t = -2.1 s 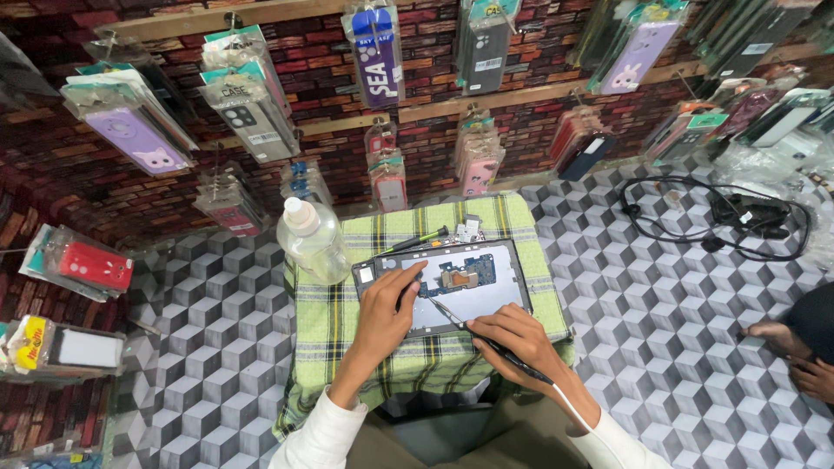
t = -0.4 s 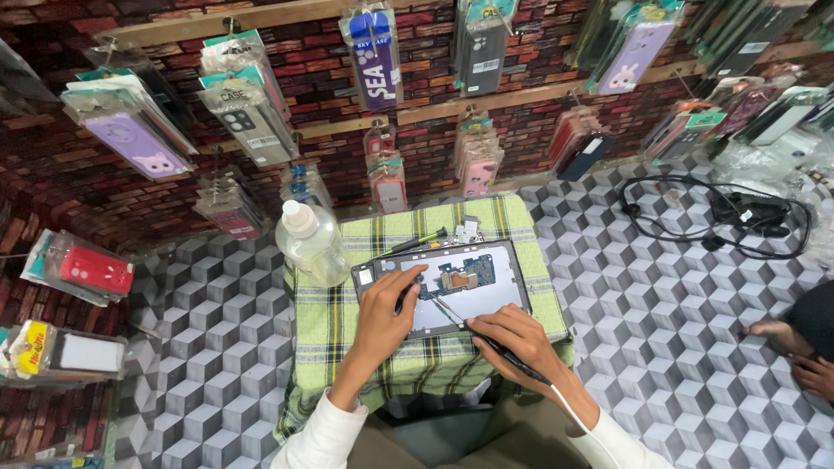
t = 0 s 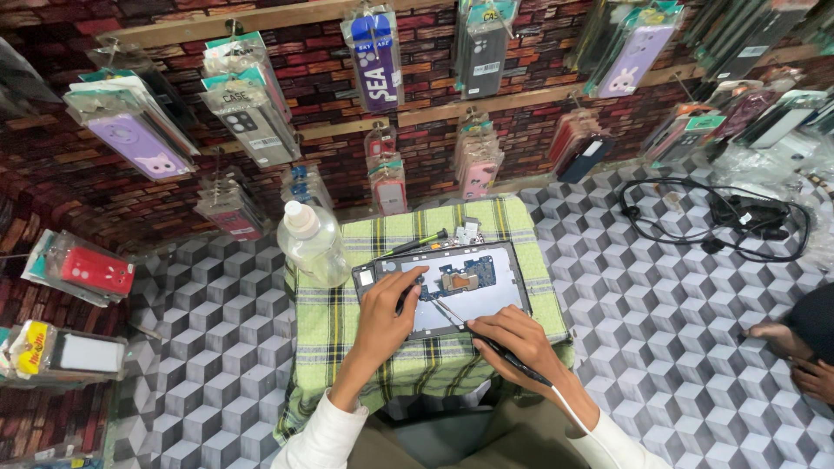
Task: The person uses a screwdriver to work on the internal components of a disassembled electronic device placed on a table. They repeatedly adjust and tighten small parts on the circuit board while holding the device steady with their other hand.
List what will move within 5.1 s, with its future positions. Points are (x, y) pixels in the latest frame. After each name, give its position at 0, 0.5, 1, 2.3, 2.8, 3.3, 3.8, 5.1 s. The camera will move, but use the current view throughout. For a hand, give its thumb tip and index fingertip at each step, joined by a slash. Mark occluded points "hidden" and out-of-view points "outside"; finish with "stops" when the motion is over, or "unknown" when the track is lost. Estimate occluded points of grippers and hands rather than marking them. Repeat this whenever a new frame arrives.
right hand: (476, 341)/(472, 324) (475, 341)/(471, 324) (476, 341)/(471, 324) (489, 335)/(487, 322) stops

